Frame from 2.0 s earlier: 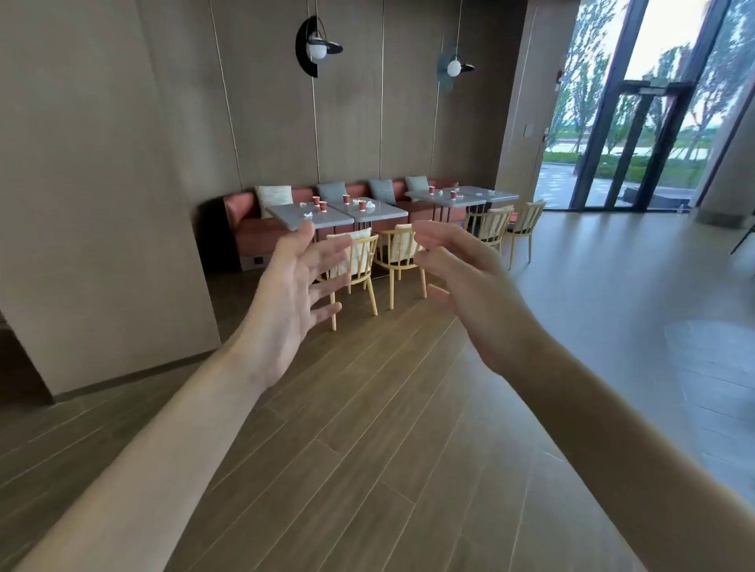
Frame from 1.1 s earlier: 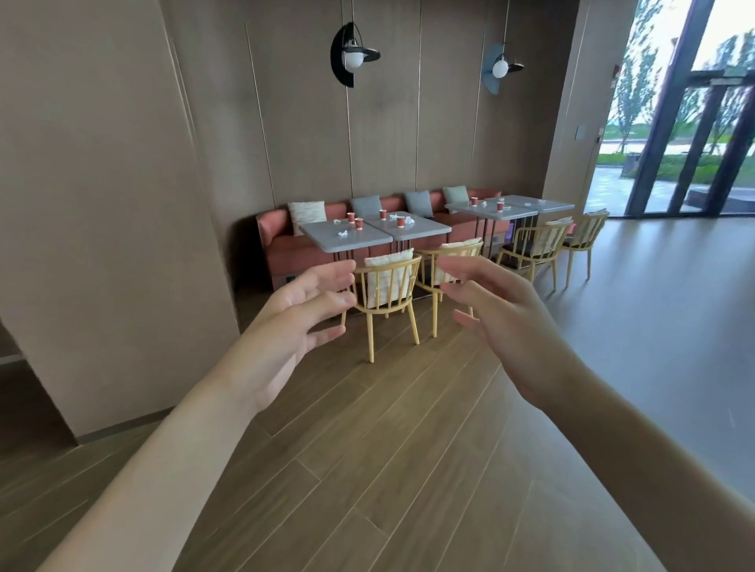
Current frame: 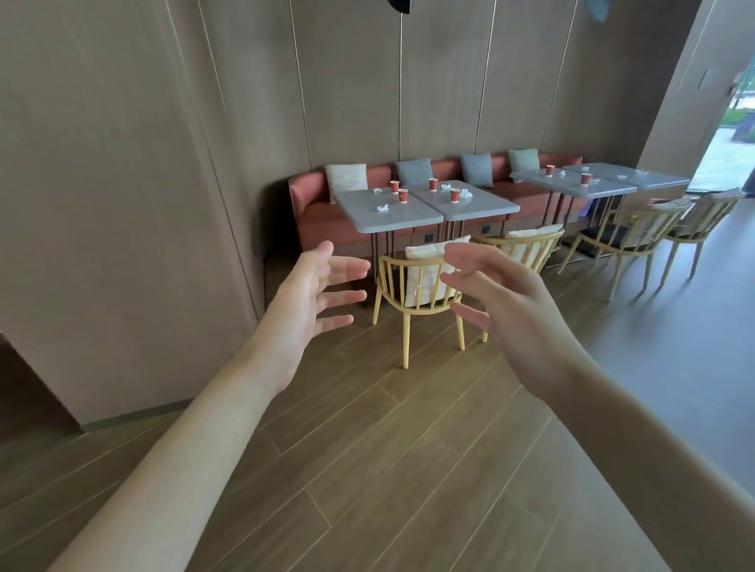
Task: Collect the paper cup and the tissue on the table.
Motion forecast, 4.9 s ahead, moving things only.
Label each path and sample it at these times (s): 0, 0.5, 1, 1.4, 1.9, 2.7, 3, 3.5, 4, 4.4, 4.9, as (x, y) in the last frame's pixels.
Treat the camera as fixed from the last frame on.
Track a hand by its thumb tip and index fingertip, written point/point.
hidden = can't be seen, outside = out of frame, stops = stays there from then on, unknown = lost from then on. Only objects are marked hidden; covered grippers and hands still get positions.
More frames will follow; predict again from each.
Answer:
left hand: (328, 250)/(372, 267) (280, 187)/(296, 183) (307, 163)/(316, 164) (362, 135)/(368, 140) (378, 146)/(387, 151) (338, 141)/(344, 142) (340, 144)/(344, 145) (346, 136)/(349, 137) (335, 142)/(338, 142) (331, 140)/(335, 142) (359, 149)/(363, 151)
right hand: (453, 272)/(443, 243) (344, 193)/(341, 175) (350, 173)/(347, 160) (390, 154)/(388, 144) (410, 154)/(407, 145) (365, 147)/(362, 141) (362, 148)/(360, 144) (367, 143)/(366, 141) (354, 146)/(353, 144) (351, 145)/(350, 142) (375, 152)/(376, 151)

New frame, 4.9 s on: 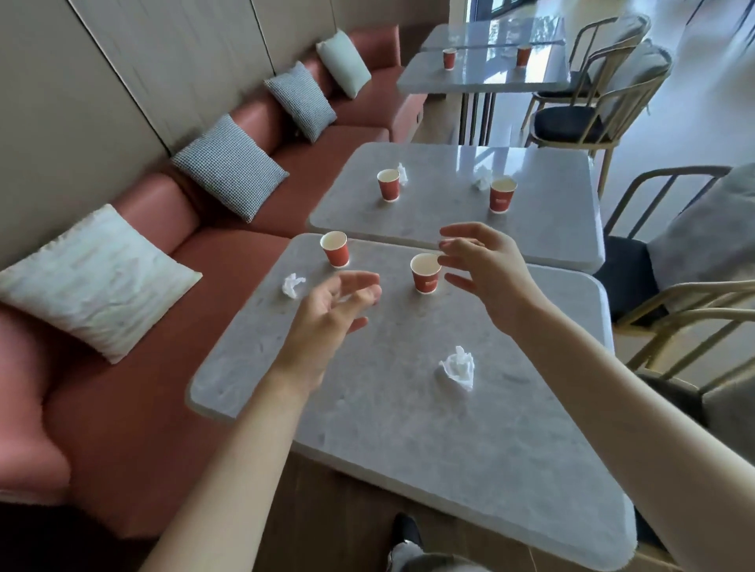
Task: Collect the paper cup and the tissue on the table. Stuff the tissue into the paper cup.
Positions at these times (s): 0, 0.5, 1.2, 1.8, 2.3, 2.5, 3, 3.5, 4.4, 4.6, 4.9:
red paper cup: (426, 272) (426, 272) (426, 272) (424, 275) (413, 288) (414, 294) (400, 299) (376, 302) (377, 309) (375, 311) (364, 309)
crumpled white tissue: (458, 368) (458, 368) (458, 368) (458, 368) (458, 368) (458, 368) (458, 368) (452, 364) (417, 293) (385, 274) (365, 288)
left hand: (375, 288)/(383, 279) (407, 242)/(402, 232) (421, 281)/(425, 264) (431, 283)/(415, 279) (419, 308)/(409, 257) (418, 315)/(404, 256) (408, 317)/(395, 272) (385, 322)/(373, 277) (387, 327)/(372, 285) (384, 328)/(369, 287) (379, 322)/(362, 285)
right hand: (447, 247)/(438, 234) (453, 236)/(448, 223) (453, 267)/(451, 255) (462, 280)/(462, 269) (441, 293)/(441, 280) (439, 299)/(432, 286) (439, 320)/(430, 310) (446, 367)/(459, 351) (421, 295)/(405, 290) (402, 287)/(380, 270) (366, 289)/(367, 280)

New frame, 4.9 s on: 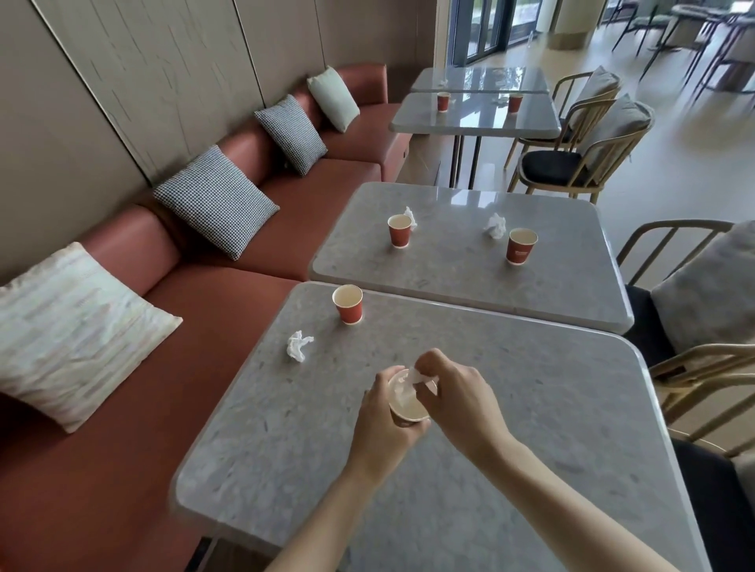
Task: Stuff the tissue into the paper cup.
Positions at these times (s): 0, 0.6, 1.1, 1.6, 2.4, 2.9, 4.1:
red paper cup: (407, 400) (388, 407) (361, 415) (290, 391) (168, 347) (160, 316) (187, 315)
crumpled white tissue: (414, 380) (386, 400) (363, 416) (296, 393) (184, 353) (175, 322) hidden
left hand: (431, 421)/(407, 372) (410, 429)/(383, 378) (381, 438)/(352, 391) (310, 409)/(281, 367) (183, 369)/(166, 327) (172, 336)/(158, 296) (202, 332)/(199, 294)
right hand: (418, 384)/(418, 372) (399, 401)/(392, 380) (381, 402)/(382, 397) (325, 382)/(320, 377) (267, 356)/(276, 342) (282, 348)/(289, 335) (195, 320)/(191, 322)

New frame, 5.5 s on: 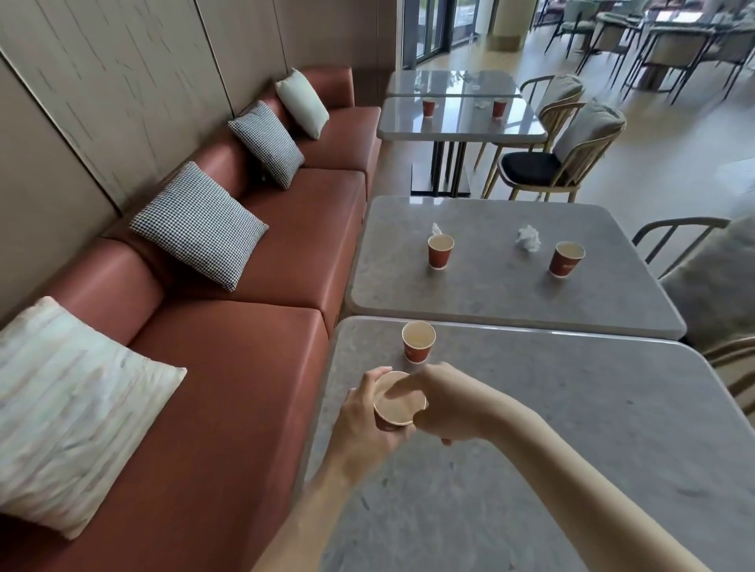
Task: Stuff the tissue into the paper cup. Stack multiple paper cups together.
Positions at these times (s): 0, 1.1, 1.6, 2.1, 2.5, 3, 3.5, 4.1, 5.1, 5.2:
red paper cup: (398, 402) (457, 375) (496, 353) (497, 348) (496, 340) (519, 320) (438, 372) (185, 493) (247, 470) (271, 449)
red paper cup: (418, 342) (418, 342) (418, 342) (423, 338) (428, 325) (461, 361) (417, 393) (187, 491) (240, 462) (261, 444)
left hand: (413, 428)/(394, 372) (476, 399)/(445, 356) (439, 352)/(417, 317) (439, 344)/(414, 311) (450, 335)/(419, 307) (489, 382)/(461, 326) (450, 409)/(406, 350) (206, 530)/(159, 438) (242, 518)/(261, 444) (265, 493)/(285, 422)
right hand: (430, 409)/(391, 408) (445, 393)/(453, 353) (480, 369)/(499, 327) (481, 360)/(500, 332) (480, 354)/(497, 322) (512, 320)/(512, 286) (423, 385)/(424, 347) (139, 526)/(184, 452) (253, 434)/(271, 450) (276, 414)/(294, 427)

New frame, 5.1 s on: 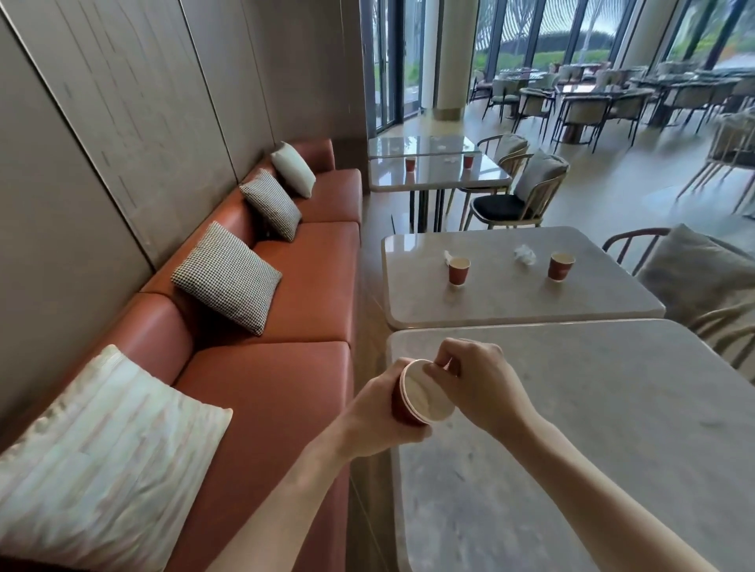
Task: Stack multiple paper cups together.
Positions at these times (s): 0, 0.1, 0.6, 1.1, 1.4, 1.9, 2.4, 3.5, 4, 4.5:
red paper cup: (425, 393) (432, 382) (471, 342) (467, 296) (486, 295) (498, 304) (486, 286) (482, 251) (470, 234) (474, 233)
red paper cup: (403, 401) (411, 389) (452, 349) hidden hidden hidden hidden hidden hidden hidden
left hand: (425, 431)/(430, 373) (433, 416)/(437, 361) (475, 371)/(476, 323) (473, 324)/(469, 281) (487, 321)/(490, 287) (496, 331)/(499, 295) (482, 309)/(486, 278) (476, 274)/(488, 248) (464, 251)/(475, 233) (456, 271)/(467, 252)
right hand: (426, 365)/(442, 374) (433, 354)/(447, 362) (473, 321)/(484, 326) (488, 291)/(486, 300) (502, 293)/(503, 304) (474, 309)/(517, 290) (463, 290)/(503, 276) (461, 248)/(495, 243) (452, 230)/(482, 229) (458, 234)/(485, 233)

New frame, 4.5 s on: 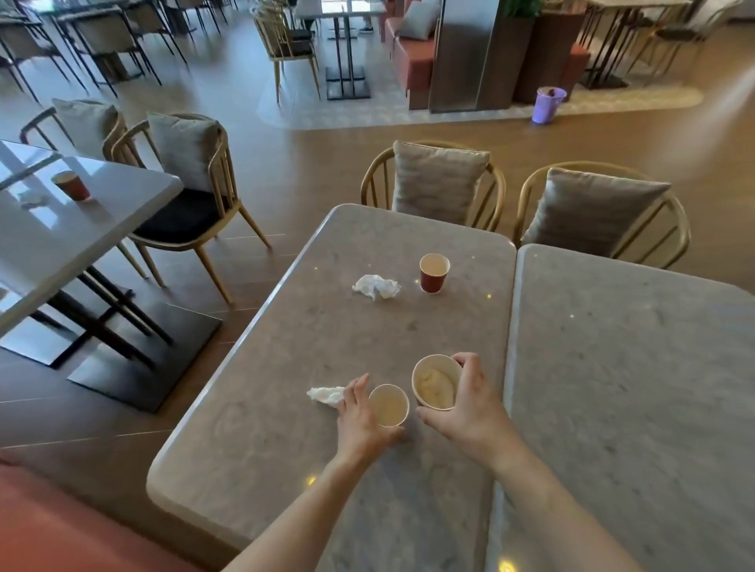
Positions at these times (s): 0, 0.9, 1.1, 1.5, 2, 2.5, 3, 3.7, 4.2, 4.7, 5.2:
red paper cup: (436, 382) (434, 370) (422, 360) (366, 350) (316, 361) (287, 360) (243, 378) (280, 382) (306, 371) (310, 371) (308, 386)
red paper cup: (388, 407) (398, 403) (387, 394) (356, 377) (305, 377) (285, 384) (240, 403) (272, 405) (296, 398) (300, 396) (296, 409)
crumpled white tissue: (326, 395) (326, 395) (326, 395) (326, 395) (326, 395) (326, 395) (319, 399) (274, 359) (293, 368) (311, 376) hidden
left hand: (409, 429)/(365, 375) (430, 418)/(398, 378) (414, 412)/(388, 368) (377, 396)/(363, 354) (327, 392)/(313, 351) (307, 390)/(283, 352) (261, 397)/(237, 367) (292, 401)/(278, 362) (327, 403)/(310, 358) (323, 395)/(310, 360) (319, 416)/(315, 370)
right hand: (414, 409)/(449, 363) (415, 407)/(439, 349) (399, 394)/(425, 337) (343, 377)/(373, 326) (292, 388)/(326, 330) (283, 392)/(320, 337) (320, 427)/(316, 398) (270, 359)/(284, 364) (310, 388)/(302, 401) (342, 354)/(313, 365) (324, 404)/(311, 408)

